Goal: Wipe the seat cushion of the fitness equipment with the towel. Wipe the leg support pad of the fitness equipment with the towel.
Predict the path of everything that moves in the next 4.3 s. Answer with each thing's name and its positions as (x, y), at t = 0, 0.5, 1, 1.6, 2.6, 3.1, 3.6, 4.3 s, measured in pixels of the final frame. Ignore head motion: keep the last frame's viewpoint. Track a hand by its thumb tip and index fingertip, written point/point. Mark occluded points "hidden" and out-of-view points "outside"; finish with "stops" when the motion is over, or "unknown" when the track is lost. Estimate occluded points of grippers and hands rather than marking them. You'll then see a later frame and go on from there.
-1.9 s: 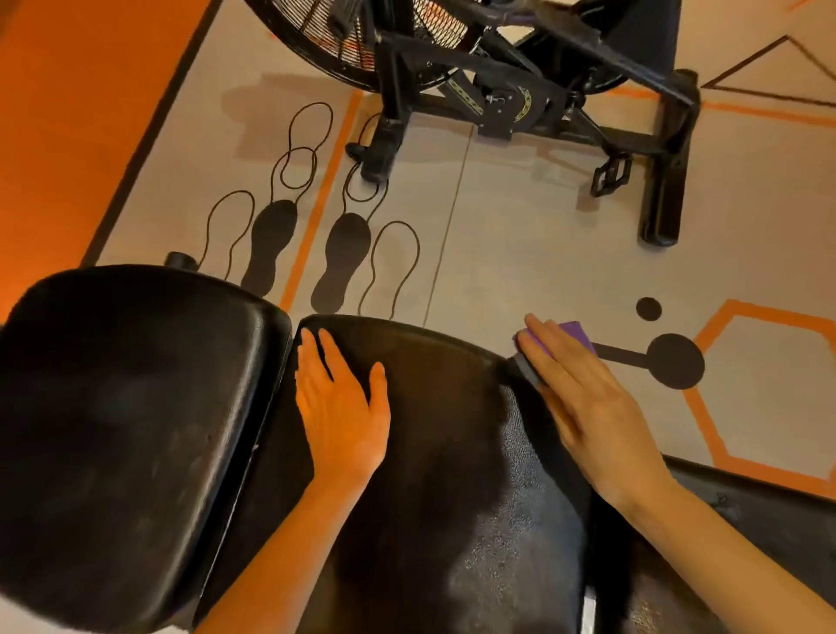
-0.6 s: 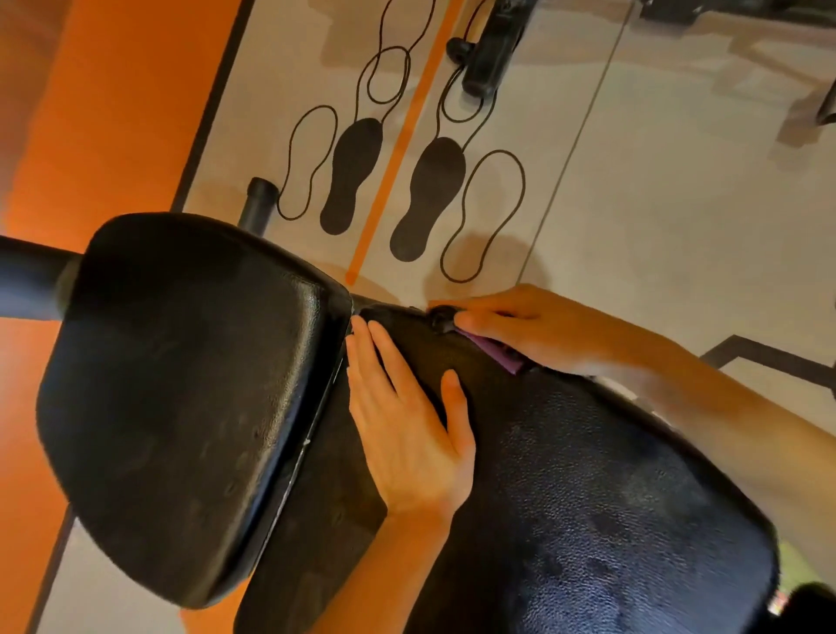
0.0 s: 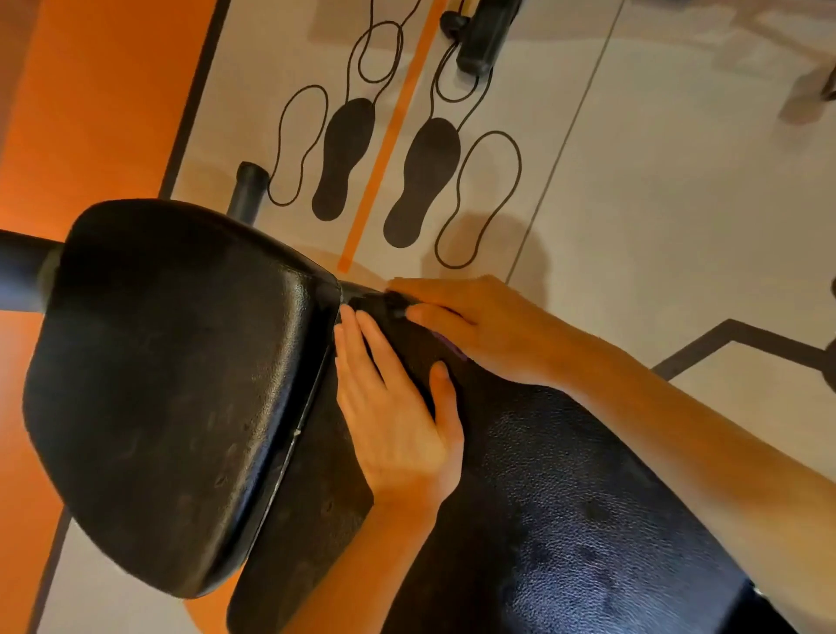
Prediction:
purple towel with black trim: (431, 327) (557, 373) (439, 304) (493, 324) (743, 471) (738, 537) outside outside
left hand: (432, 362)/(362, 314) (431, 362)/(360, 316) (435, 362)/(360, 313) (470, 373)/(425, 312) (491, 378)/(450, 318) (503, 377)/(454, 314) (585, 630)/(551, 508) outside
right hand: (408, 304)/(383, 311) (525, 354)/(491, 362) (441, 295)/(439, 309) (492, 347)/(495, 335) (766, 490)/(722, 488) (782, 541)/(721, 514) outside outside

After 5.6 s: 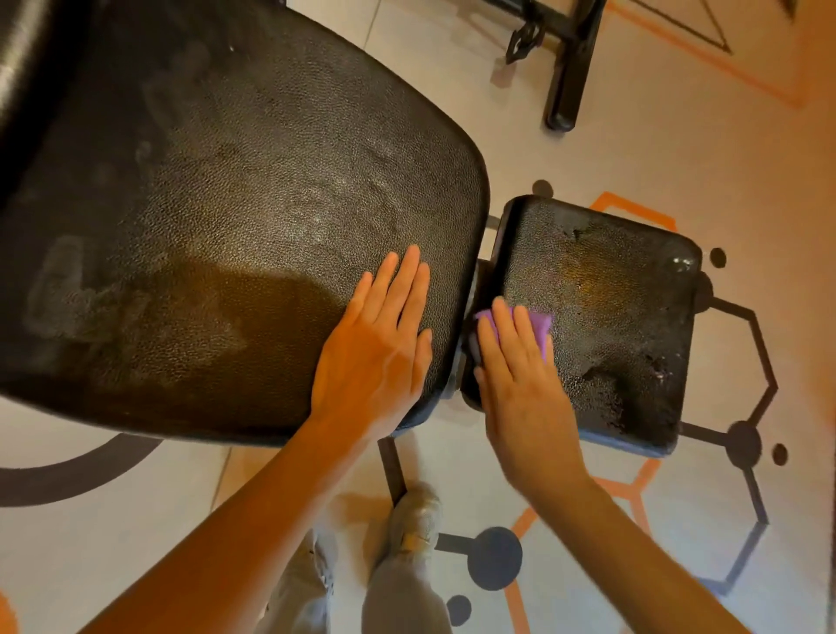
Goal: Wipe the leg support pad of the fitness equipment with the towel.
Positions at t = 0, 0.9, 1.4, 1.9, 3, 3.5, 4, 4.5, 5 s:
purple towel with black trim: (519, 333) (594, 223) (605, 266) (618, 341) (659, 369) (677, 351) (702, 264) (697, 267) (668, 344)
left hand: (424, 323)/(418, 261) (442, 324)/(436, 255) (459, 275)/(453, 214) (461, 276)/(453, 214) (460, 278)/(453, 214) (498, 304)/(503, 244) (496, 309)/(504, 252) stops
right hand: (484, 367)/(489, 317) (547, 241)/(564, 197) (562, 287)/(584, 243) (577, 370)/(594, 320) (612, 392)/(633, 342) (642, 370)/(653, 321) (667, 279)/(687, 240) (655, 289)/(680, 247) (630, 370)/(638, 320)

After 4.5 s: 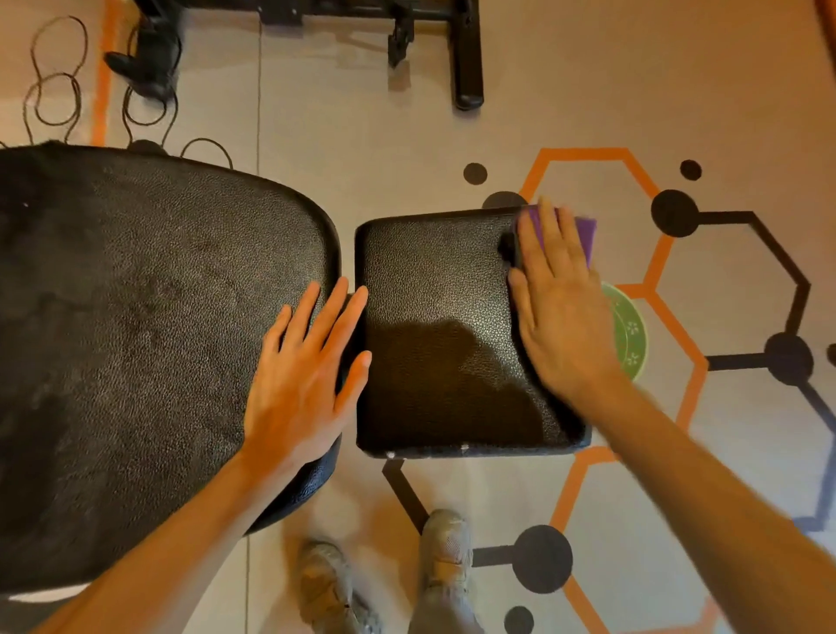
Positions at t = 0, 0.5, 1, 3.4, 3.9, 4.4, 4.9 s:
purple towel with black trim: (554, 238) (548, 330) (531, 336) hidden (518, 225) (479, 213) (638, 220)
left hand: (364, 351)/(357, 291) (363, 350)/(355, 292) (366, 351)/(358, 293) (357, 249)/(307, 223) (355, 253)/(308, 223) (357, 256)/(310, 225) (361, 253)/(311, 217)
right hand: (519, 275)/(533, 222) (514, 371)/(514, 313) (497, 379)/(494, 326) unknown

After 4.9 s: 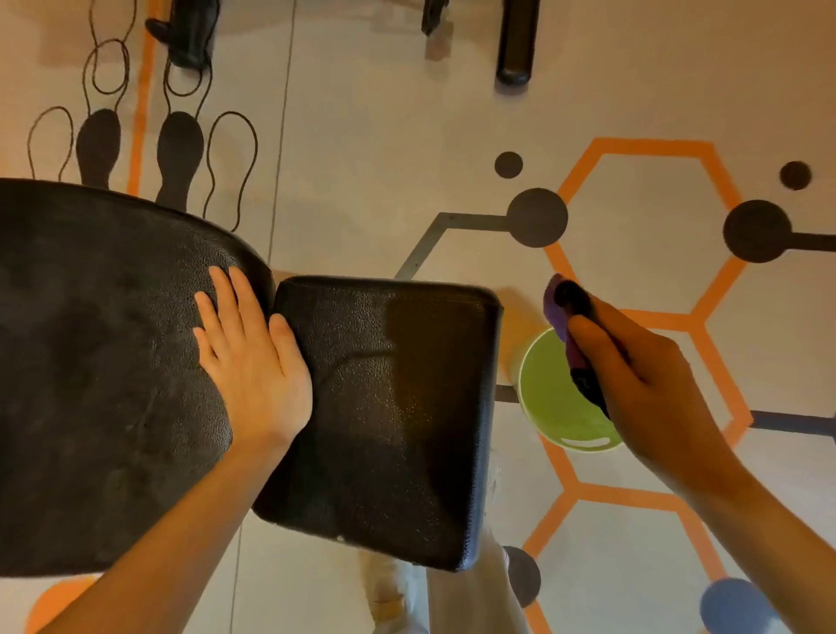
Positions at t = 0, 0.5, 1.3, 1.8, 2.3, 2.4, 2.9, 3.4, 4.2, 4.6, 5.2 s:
purple towel with black trim: (572, 333) (564, 453) (473, 524) (465, 492) (434, 565) (424, 559) (402, 521) (399, 534) (318, 540) (313, 538) (297, 540)
left hand: (270, 316)/(228, 270) (427, 421)/(430, 353) (430, 428)/(432, 353) (429, 428)/(429, 355) (233, 540)/(231, 467) (209, 540)/(194, 471) (206, 518)/(182, 470) (204, 521)/(179, 472) (203, 524)/(182, 475) (204, 524)/(186, 479) (208, 526)/(190, 475)
right hand: (577, 321)/(552, 288) (575, 429)/(550, 456) (452, 533)/(459, 477) (460, 489)/(478, 430) (432, 573)/(427, 542) (420, 570)/(393, 544) (438, 531)/(369, 527) (426, 532)/(359, 536) (334, 553)/(289, 523) (326, 552)/(283, 519) (321, 555)/(275, 526)

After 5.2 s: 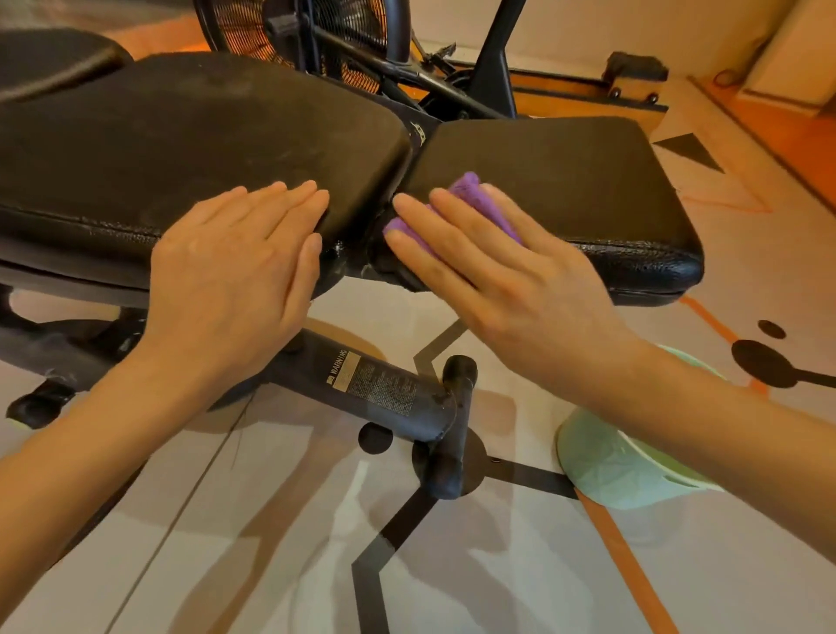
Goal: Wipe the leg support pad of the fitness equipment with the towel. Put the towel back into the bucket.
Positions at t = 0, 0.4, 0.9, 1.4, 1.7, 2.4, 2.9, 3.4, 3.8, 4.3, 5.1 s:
purple towel with black trim: (452, 225) (537, 267) (291, 251) (284, 271) (291, 261) (634, 346) outside hidden hidden outside (833, 324)
left hand: (317, 221)/(315, 181) (252, 219)/(263, 168) (234, 207)/(246, 161) (230, 205)/(246, 163) (234, 211)/(252, 170) (447, 208)/(449, 172) outside unknown
right hand: (475, 261)/(424, 209) (523, 309)/(504, 234) (293, 263)/(331, 207) (269, 287)/(316, 218) (295, 289)/(314, 207) (655, 399)/(621, 301) unknown

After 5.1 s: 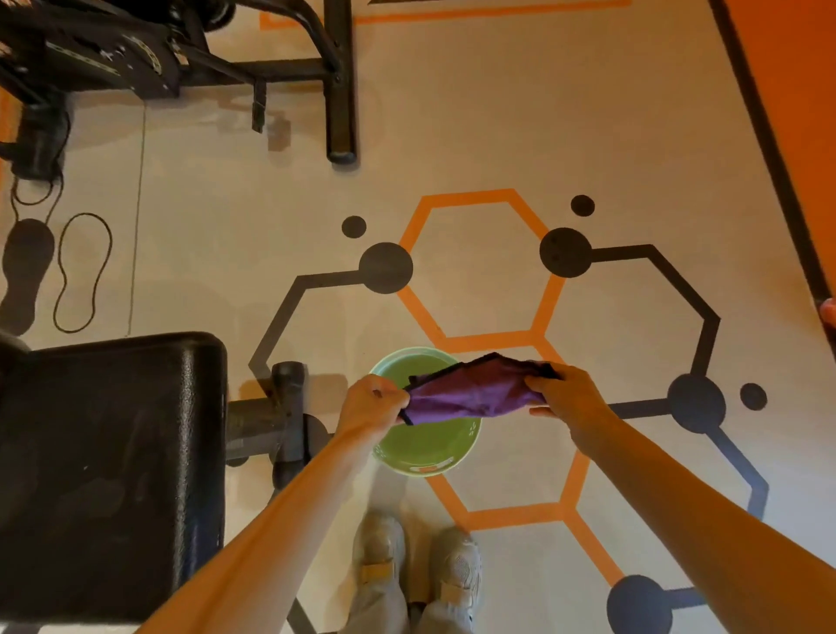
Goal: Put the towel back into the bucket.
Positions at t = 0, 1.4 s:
left hand: (402, 402)/(401, 396) (422, 387)/(431, 378)
right hand: (530, 382)/(525, 366) (516, 395)/(508, 396)

